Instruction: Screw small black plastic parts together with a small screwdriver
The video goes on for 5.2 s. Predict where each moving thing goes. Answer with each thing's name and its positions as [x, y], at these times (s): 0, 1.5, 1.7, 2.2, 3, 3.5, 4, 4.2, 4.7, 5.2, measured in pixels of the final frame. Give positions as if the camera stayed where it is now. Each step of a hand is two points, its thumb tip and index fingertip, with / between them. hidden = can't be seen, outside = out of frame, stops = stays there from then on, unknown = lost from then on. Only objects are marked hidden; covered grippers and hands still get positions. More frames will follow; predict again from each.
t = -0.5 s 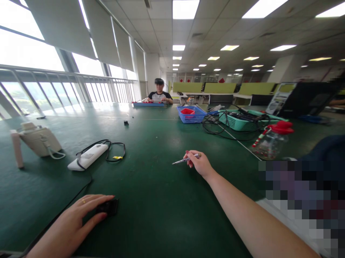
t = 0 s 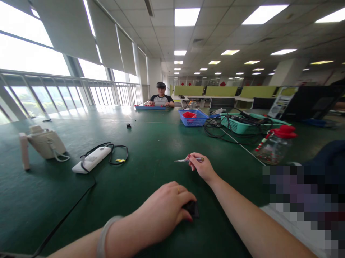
small silver screwdriver: [189, 160] [185, 168] [185, 170] [180, 180] [183, 174] [183, 173] [188, 162] [192, 158] [193, 158] [193, 161]
black plastic housing: [191, 209] [176, 162] [175, 162] [176, 163] [175, 163] [174, 162] [174, 161] [174, 162] stops
left hand: [194, 217]/[198, 204] [176, 165]/[179, 158] [176, 164]/[179, 158] [174, 165]/[178, 158] [175, 165]/[179, 159] [174, 165]/[178, 157] [176, 166]/[176, 153] [175, 166]/[176, 150] [176, 168]/[178, 157] [177, 169]/[179, 159]
right hand: [188, 155]/[186, 160] [182, 167]/[181, 168] [181, 168]/[179, 169] [175, 178]/[176, 179] [177, 170]/[177, 173] [176, 169]/[178, 172] [183, 160]/[183, 164] [189, 153]/[188, 160] [190, 150]/[190, 161] [188, 155]/[188, 165]

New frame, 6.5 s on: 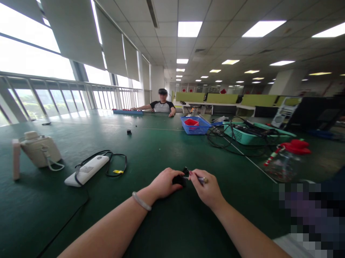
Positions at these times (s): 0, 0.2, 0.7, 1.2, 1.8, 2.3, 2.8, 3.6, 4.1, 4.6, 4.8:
small silver screwdriver: [197, 178] [197, 178] [201, 170] [201, 172] [199, 173] [197, 175] [206, 172] [202, 174] [199, 175] stops
black plastic housing: [178, 181] [177, 178] [179, 181] [179, 181] [174, 175] [177, 177] [177, 179] [143, 243] [101, 239] [103, 235] [103, 234]
left hand: [181, 188]/[184, 175] [182, 185]/[184, 172] [172, 173]/[174, 166] [174, 173]/[176, 171] [175, 177]/[176, 167] [185, 181]/[180, 167] [184, 184]/[182, 178] [142, 256]/[153, 249] [96, 239]/[108, 232] [100, 237]/[107, 221] [100, 237]/[108, 221]
right hand: [191, 173]/[190, 182] [192, 172]/[192, 181] [200, 165]/[198, 173] [198, 165]/[196, 174] [196, 167]/[195, 176] [193, 169]/[192, 177] [207, 163]/[204, 173] [203, 166]/[201, 176] [200, 167]/[198, 178] stops

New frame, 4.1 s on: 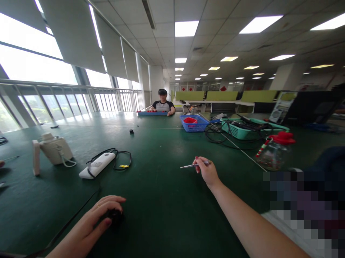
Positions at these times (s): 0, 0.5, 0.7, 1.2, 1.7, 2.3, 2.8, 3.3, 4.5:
left hand: [111, 214]/[120, 211] [114, 213]/[119, 203] [114, 214]/[119, 203] [115, 214]/[119, 203] [117, 216]/[121, 200] [117, 216]/[120, 203] [119, 216]/[122, 204] stops

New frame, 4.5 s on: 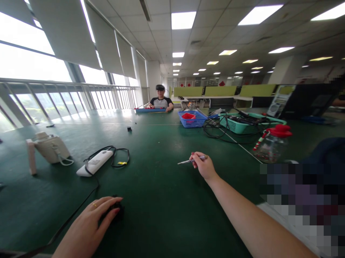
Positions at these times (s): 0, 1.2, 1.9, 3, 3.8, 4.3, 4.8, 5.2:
small silver screwdriver: [192, 160] [192, 161] [192, 160] [192, 160] [206, 152] [204, 152] stops
left hand: [118, 209]/[120, 199] [118, 208]/[111, 205] [108, 215]/[119, 205] [122, 213]/[122, 203] [110, 206]/[117, 194] [112, 205]/[116, 194] [102, 222]/[120, 210] [105, 223]/[125, 209]
right hand: [192, 153]/[190, 162] [191, 153]/[190, 162] [191, 153]/[190, 162] [191, 153]/[190, 162] [214, 150]/[211, 151] [211, 150]/[208, 151] stops

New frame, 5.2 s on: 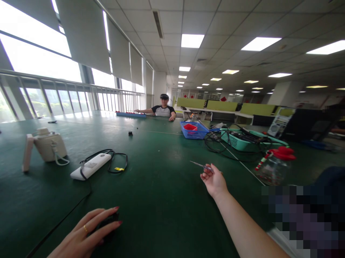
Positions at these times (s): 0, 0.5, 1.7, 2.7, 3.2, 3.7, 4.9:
small silver screwdriver: [202, 166] [202, 166] [202, 167] [197, 164] [215, 175] [217, 174] [190, 176]
black plastic housing: [109, 225] [111, 224] [111, 226] [173, 173] stops
left hand: [92, 236]/[116, 223] [94, 237]/[118, 224] [99, 238]/[119, 220] [179, 177]/[172, 171] [175, 178]/[178, 170] stops
right hand: [210, 165]/[208, 165] [209, 164]/[207, 165] [209, 164]/[206, 165] [198, 165]/[197, 162] [216, 165]/[213, 169] [220, 168]/[212, 166] [185, 175]/[185, 178]

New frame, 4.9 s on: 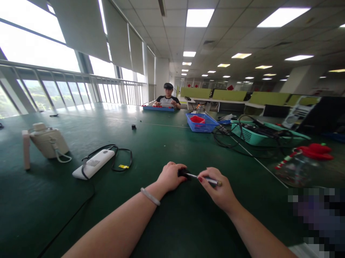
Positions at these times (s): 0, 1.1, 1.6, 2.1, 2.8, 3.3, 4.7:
small silver screwdriver: [204, 179] [200, 181] [195, 190] [197, 185] [199, 181] [205, 173] [201, 185]
right hand: [199, 178]/[198, 181] [196, 181]/[193, 180] [193, 189]/[189, 189] [194, 184]/[190, 184] [195, 180]/[190, 178] [201, 172]/[199, 172] [195, 183]/[193, 186]

